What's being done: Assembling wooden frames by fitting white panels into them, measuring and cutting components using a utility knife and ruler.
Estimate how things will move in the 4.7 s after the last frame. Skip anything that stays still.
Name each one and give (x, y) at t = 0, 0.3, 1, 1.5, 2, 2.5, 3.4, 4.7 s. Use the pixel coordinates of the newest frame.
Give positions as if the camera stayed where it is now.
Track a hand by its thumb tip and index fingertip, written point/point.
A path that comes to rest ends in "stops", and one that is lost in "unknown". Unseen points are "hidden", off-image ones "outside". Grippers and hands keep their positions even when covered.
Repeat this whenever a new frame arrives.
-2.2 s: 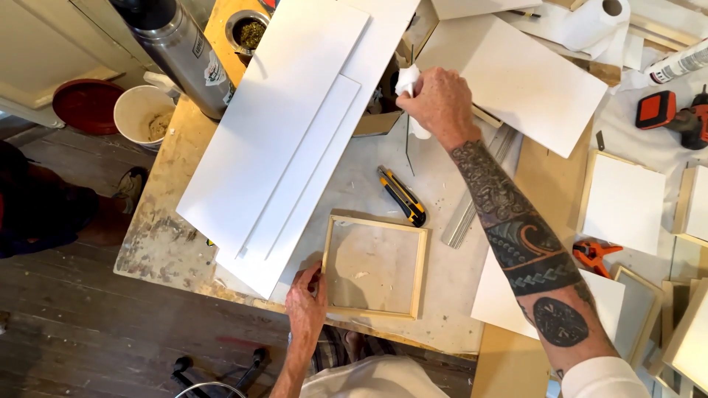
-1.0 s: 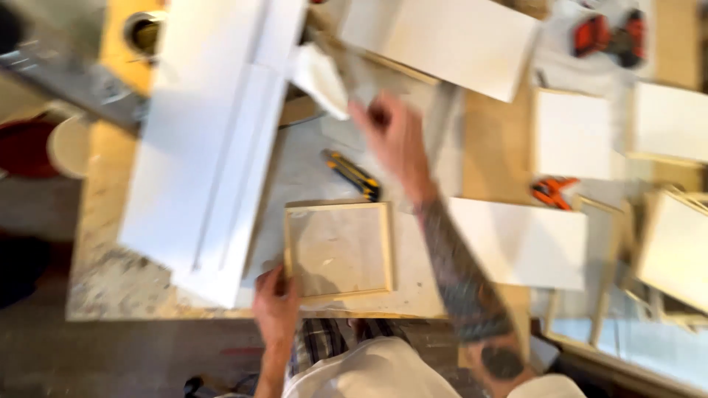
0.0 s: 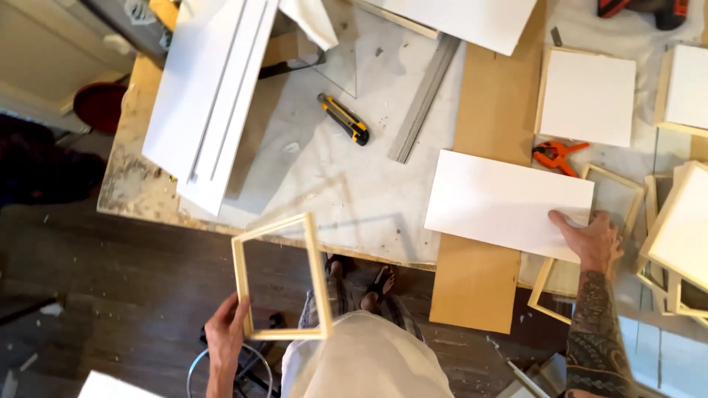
small wooden frame: (281, 277) (258, 316) (179, 392) outside (200, 366) (284, 269) (308, 200) (312, 181)
rectangular white panel: (509, 206) (503, 203) (347, 295) (467, 170) (351, 213) (349, 196) (338, 191) (338, 191)
left hand: (246, 298)/(242, 292) (245, 347)/(240, 341) (180, 379)/(181, 365) outside/(158, 380) (179, 354)/(177, 334) (229, 296)/(218, 285) (277, 205)/(264, 185) (288, 210)/(269, 174)
right hand: (552, 213)/(596, 216) (546, 214)/(575, 212) (440, 288)/(451, 298) (487, 239)/(531, 283) (405, 237)/(429, 222) (415, 215)/(422, 214) (369, 212)/(381, 198) (361, 213)/(372, 198)

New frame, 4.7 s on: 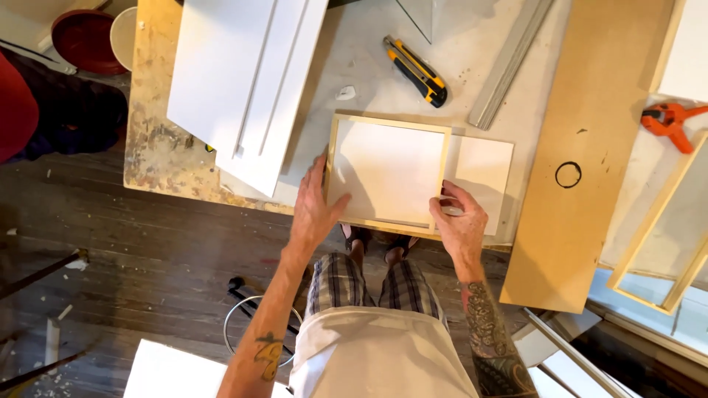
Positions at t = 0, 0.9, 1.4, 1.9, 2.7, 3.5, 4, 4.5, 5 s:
small wooden frame: (387, 174) (393, 164) (381, 111) stops
left hand: (347, 197)/(324, 155) (351, 227)/(331, 170) (375, 382)/(382, 390) outside outside outside outside outside outside
right hand: (432, 203)/(444, 184) (429, 202)/(443, 180) (379, 283)/(366, 270) unknown

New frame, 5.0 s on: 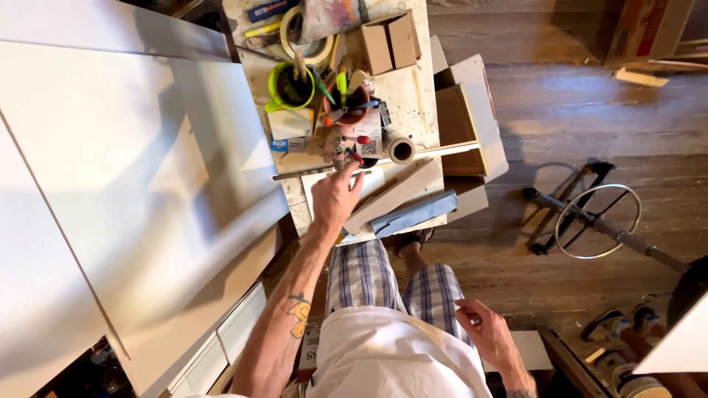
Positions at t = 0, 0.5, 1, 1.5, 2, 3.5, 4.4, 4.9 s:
pencil with red and blue grip: (357, 160) (370, 170) (449, 275) outside outside outside outside outside
left hand: (360, 170)/(354, 160) (376, 190)/(380, 178) (446, 311)/(457, 304) outside outside outside outside outside
right hand: (459, 313)/(454, 306) (469, 308)/(465, 301) (454, 295)/(465, 276) outside outside outside outside outside

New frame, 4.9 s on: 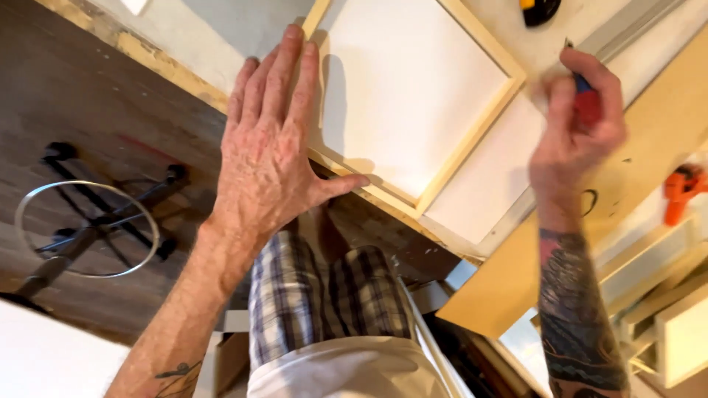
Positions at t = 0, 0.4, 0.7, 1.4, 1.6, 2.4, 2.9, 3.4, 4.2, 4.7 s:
small wooden frame: (404, 91) (280, 78) (266, 77) (288, 112) (286, 115) (312, 113) (363, 52) (398, 27) (438, 93) (463, 148)
pencil with red and blue grip: (582, 88) (513, 47) (496, 53) (495, 67) (490, 68) (423, 170) (425, 183) (428, 180) (485, 211) (444, 205)
left hand: (380, 179)/(313, 55) (367, 186)/(303, 59) (365, 189)/(297, 56) (365, 185)/(294, 53) (365, 185)/(295, 52) (370, 185)/(303, 52) (375, 186)/(311, 52) (379, 178)/(312, 53) (360, 192)/(310, 53) (325, 139)/(286, 45)
right hand: (561, 80)/(559, 62) (493, 73)/(507, 37) (482, 78)/(494, 47) (479, 86)/(492, 66) (475, 86)/(484, 65) (415, 185)/(420, 166) (413, 201)/(423, 182) (416, 196)/(425, 175) (479, 199)/(478, 192) (423, 196)/(431, 202)

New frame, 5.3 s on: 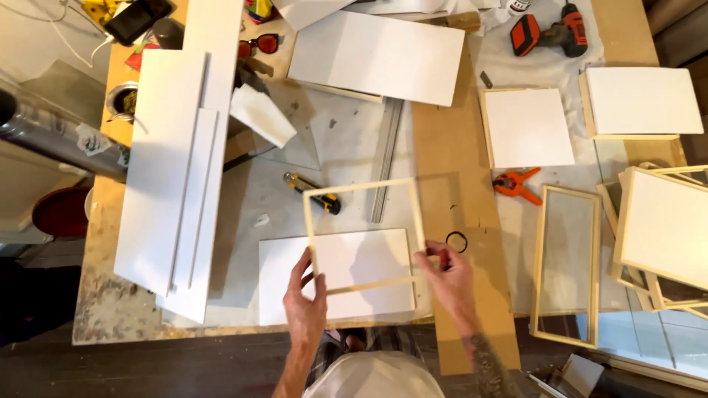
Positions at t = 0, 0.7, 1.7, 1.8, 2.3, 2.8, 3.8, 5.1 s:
small wooden frame: (364, 237) (409, 130) (292, 314) (302, 303) (339, 289) (276, 279) (277, 273) (277, 273)
rectangular white panel: (336, 276) (336, 276) (334, 275) (334, 274) (422, 264) (435, 260) (443, 259) (443, 259)
pencil with red and blue grip: (440, 258) (471, 164) (416, 298) (408, 299) (515, 286) (524, 271) (291, 219) (291, 219)
metal ruler: (385, 160) (385, 160) (385, 160) (385, 160) (385, 160) (385, 160) (387, 148) (448, 260)
yellow and black utility knife: (313, 193) (313, 193) (313, 193) (313, 193) (313, 193) (313, 193) (313, 193) (392, 258)
left hand: (320, 276)/(307, 250) (372, 232)/(368, 223) (259, 313)/(258, 304) (258, 311)/(258, 305) (296, 302)/(299, 292) (233, 302)/(231, 299) (286, 295)/(263, 282) (387, 267)/(406, 259)
right hand: (418, 258)/(422, 248) (458, 156)/(461, 157) (397, 299)/(412, 281) (391, 302)/(408, 282) (499, 280)/(503, 278) (520, 267)/(525, 273) (350, 191)/(373, 170) (445, 343)/(464, 318)

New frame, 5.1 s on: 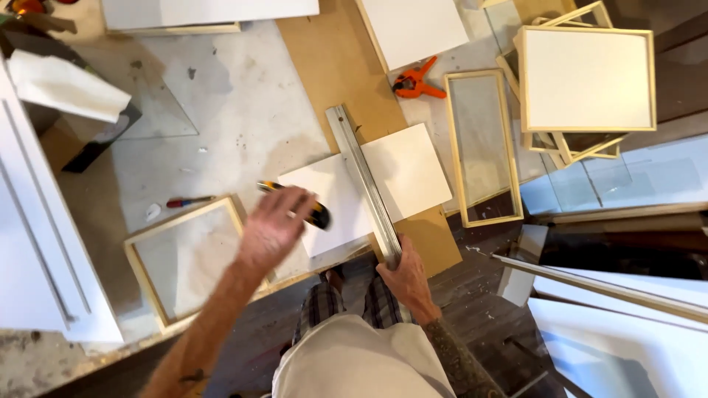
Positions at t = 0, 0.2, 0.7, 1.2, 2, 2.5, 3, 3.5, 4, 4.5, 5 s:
metal ruler: (364, 186) (367, 189) (378, 194) (378, 194) (366, 184) (366, 187) (364, 179) (369, 179) stops
yellow and black utility knife: (297, 205) (353, 239) (458, 279) (452, 279) (470, 258) (467, 254) (421, 262) (416, 275) stops
left hand: (298, 215)/(313, 200) (362, 257)/(379, 244) (455, 289)/(439, 267) (453, 271)/(449, 256) (415, 299)/(389, 254) (410, 283)/(399, 252) (386, 229)/(368, 169) (396, 221)/(375, 165) (397, 212)/(372, 163) stops
right hand: (383, 265)/(397, 236) (397, 270)/(400, 247) (467, 267)/(445, 281) (460, 295)/(445, 274) (456, 270)/(466, 266) (454, 264)/(463, 256) (412, 261)/(423, 258) (407, 269)/(419, 267) stops

